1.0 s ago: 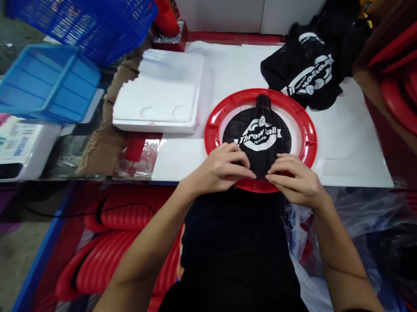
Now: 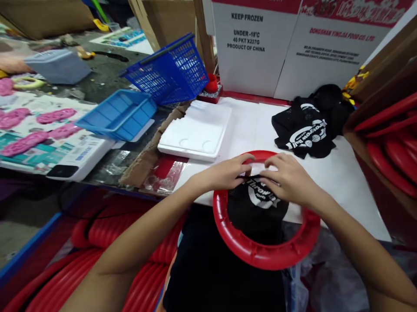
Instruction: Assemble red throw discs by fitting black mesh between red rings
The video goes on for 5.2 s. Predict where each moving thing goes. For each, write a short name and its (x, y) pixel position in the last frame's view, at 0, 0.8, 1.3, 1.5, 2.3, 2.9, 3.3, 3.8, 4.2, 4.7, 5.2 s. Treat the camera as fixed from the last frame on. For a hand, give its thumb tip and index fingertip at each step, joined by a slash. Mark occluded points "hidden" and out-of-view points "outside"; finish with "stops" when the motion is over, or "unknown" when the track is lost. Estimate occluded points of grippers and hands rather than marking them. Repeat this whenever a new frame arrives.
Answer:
red plastic ring with pegs: (267, 210) (261, 207) (263, 207) (262, 209) (262, 210) (276, 192) (270, 207) (268, 214) stops
black mesh with Throw Ball logo: (259, 199) (260, 193) (262, 194) (261, 195) (260, 196) (276, 189) (270, 202) (268, 208) stops
left hand: (244, 179)/(249, 179) (261, 159)/(261, 160) (266, 157)/(268, 155) (265, 156)/(267, 157) (262, 159)/(267, 160) (256, 223)/(257, 221) (269, 173)/(267, 165) (270, 169)/(267, 169) (269, 168)/(271, 167) (271, 170)/(269, 169) (267, 160)/(268, 161)
right hand: (260, 187)/(257, 184) (270, 162)/(270, 161) (270, 156)/(269, 159) (271, 155)/(269, 159) (271, 157)/(273, 162) (294, 163)/(293, 163) (274, 167)/(271, 164) (273, 168)/(269, 168) (271, 168)/(268, 171) (273, 168)/(273, 167) (271, 159)/(272, 163)

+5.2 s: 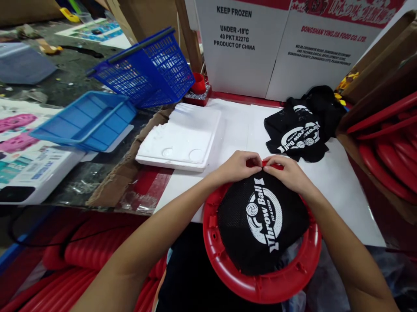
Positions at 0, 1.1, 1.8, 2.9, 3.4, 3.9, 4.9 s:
red plastic ring with pegs: (262, 231) (269, 216) (263, 214) (257, 221) (256, 223) (256, 215) (267, 223)
black mesh with Throw Ball logo: (263, 220) (270, 208) (263, 202) (256, 209) (255, 210) (257, 203) (262, 210)
left hand: (261, 169)/(261, 169) (258, 172)/(258, 172) (251, 157)/(249, 161) (253, 162)/(254, 163) (260, 162)/(260, 164) (250, 165)/(246, 164) (249, 167)/(249, 169)
right hand: (265, 167)/(266, 171) (275, 170)/(268, 167) (284, 163)/(282, 167) (269, 164)/(273, 170) (262, 162)/(263, 167) (281, 159)/(281, 162) (284, 167)/(284, 172)

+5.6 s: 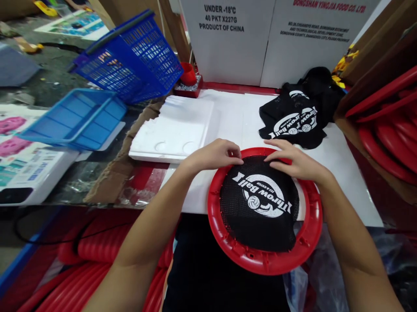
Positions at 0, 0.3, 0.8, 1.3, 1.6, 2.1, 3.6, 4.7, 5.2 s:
red plastic ring with pegs: (265, 211) (264, 211) (263, 213) (263, 215) (262, 216) (257, 214) (245, 208) (257, 193) (252, 199)
black mesh with Throw Ball logo: (259, 201) (259, 202) (259, 205) (258, 204) (257, 206) (253, 201) (244, 203) (256, 187) (250, 191)
left hand: (243, 161)/(241, 162) (253, 159)/(255, 157) (255, 167)/(256, 165) (254, 157)/(255, 156) (252, 157)/(256, 157) (256, 159)/(257, 159) (235, 171)/(237, 162) (241, 147)/(237, 147) (238, 147)/(239, 146)
right hand: (272, 164)/(265, 162) (266, 175)/(260, 162) (266, 168)/(258, 166) (269, 156)/(267, 161) (268, 155)/(262, 159) (259, 154)/(257, 157) (280, 183)/(285, 182) (278, 165)/(273, 159) (276, 172)/(280, 170)

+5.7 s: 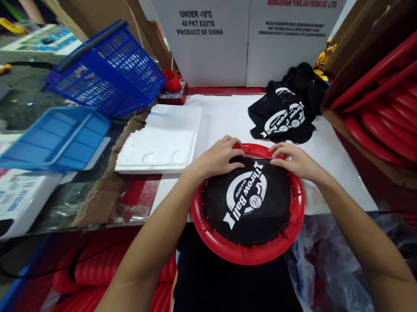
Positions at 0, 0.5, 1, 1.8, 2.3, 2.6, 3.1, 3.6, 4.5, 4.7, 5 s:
red plastic ring with pegs: (248, 204) (250, 212) (251, 214) (254, 217) (251, 214) (250, 213) (255, 213) (255, 216) (258, 206) (257, 211) (258, 203)
black mesh with Throw Ball logo: (247, 198) (248, 204) (251, 206) (252, 208) (249, 205) (248, 205) (254, 204) (254, 206) (258, 198) (256, 204) (258, 197)
smooth red plastic ring: hidden hidden hidden hidden hidden hidden hidden hidden (396, 54) (386, 70) (367, 99)
left hand: (244, 164)/(245, 160) (240, 165)/(236, 166) (236, 154)/(235, 157) (239, 158)/(241, 161) (238, 156)/(245, 156) (248, 157)/(251, 157) (245, 154)/(248, 157) (248, 165)/(253, 161) (269, 203)/(268, 180) (245, 236)/(249, 217) (233, 253)/(230, 236)
right hand: (271, 161)/(274, 162) (269, 157)/(270, 160) (269, 160)/(270, 163) (261, 166)/(260, 167) (265, 154)/(266, 161) (264, 157)/(264, 161) (257, 152)/(256, 157) (257, 160)/(253, 156) (379, 41)/(402, 30) unknown

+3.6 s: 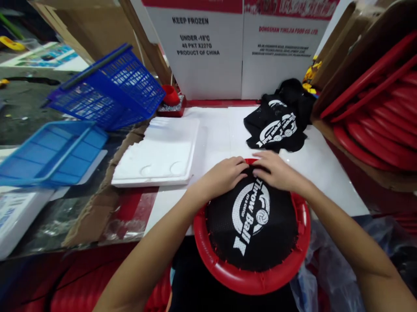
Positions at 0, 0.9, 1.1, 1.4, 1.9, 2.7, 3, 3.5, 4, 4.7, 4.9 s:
red plastic ring with pegs: (252, 226) (255, 216) (254, 221) (255, 213) (236, 207) (243, 220) (244, 218) (248, 222) (265, 296) outside outside
black mesh with Throw Ball logo: (251, 216) (255, 208) (253, 214) (254, 206) (235, 199) (241, 208) (243, 206) (246, 213) (258, 279) (265, 286) (270, 288)
smooth red plastic ring: hidden (367, 75) (360, 88) (346, 113) (328, 197) (330, 195) (330, 195) (343, 201) (251, 221) (281, 249) (283, 284)
left hand: (244, 175)/(249, 171) (265, 212)/(264, 189) (243, 248)/(247, 227) (232, 268)/(228, 249) (199, 251)/(199, 238) (248, 278)/(243, 259) (242, 276)/(236, 252) (236, 280)/(235, 253) outside/(256, 277) unknown
right hand: (253, 170)/(249, 166) (350, 65)/(368, 57) unknown

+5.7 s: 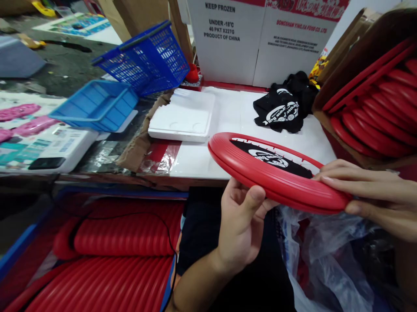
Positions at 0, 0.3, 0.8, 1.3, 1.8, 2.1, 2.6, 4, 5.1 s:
red plastic ring with pegs: (278, 176) (276, 176) (274, 176) (260, 174) (249, 173) (250, 169) (254, 160) (262, 146) (258, 144)
black mesh with Throw Ball logo: (271, 159) (270, 160) (269, 160) (262, 166) (251, 169) (251, 166) (256, 155) (264, 143) (258, 136)
smooth red plastic ring: (278, 170) (277, 171) (275, 171) (260, 171) (250, 170) (250, 167) (254, 158) (270, 127) (264, 127)
left hand: (261, 184)/(260, 164) (259, 184)/(258, 164) (253, 181)/(255, 167) (248, 188)/(241, 188) (239, 194)/(231, 192) (240, 193)/(232, 189) (251, 186)/(241, 180) (258, 146)/(267, 135) (253, 153)/(254, 157)
right hand: (341, 207)/(326, 182) (337, 207)/(323, 183) (336, 209)/(315, 188) (285, 216)/(268, 205) (281, 204)/(281, 194) (292, 199)/(298, 188) (287, 189)/(296, 176) (285, 176)/(282, 165) (280, 160)/(271, 153)

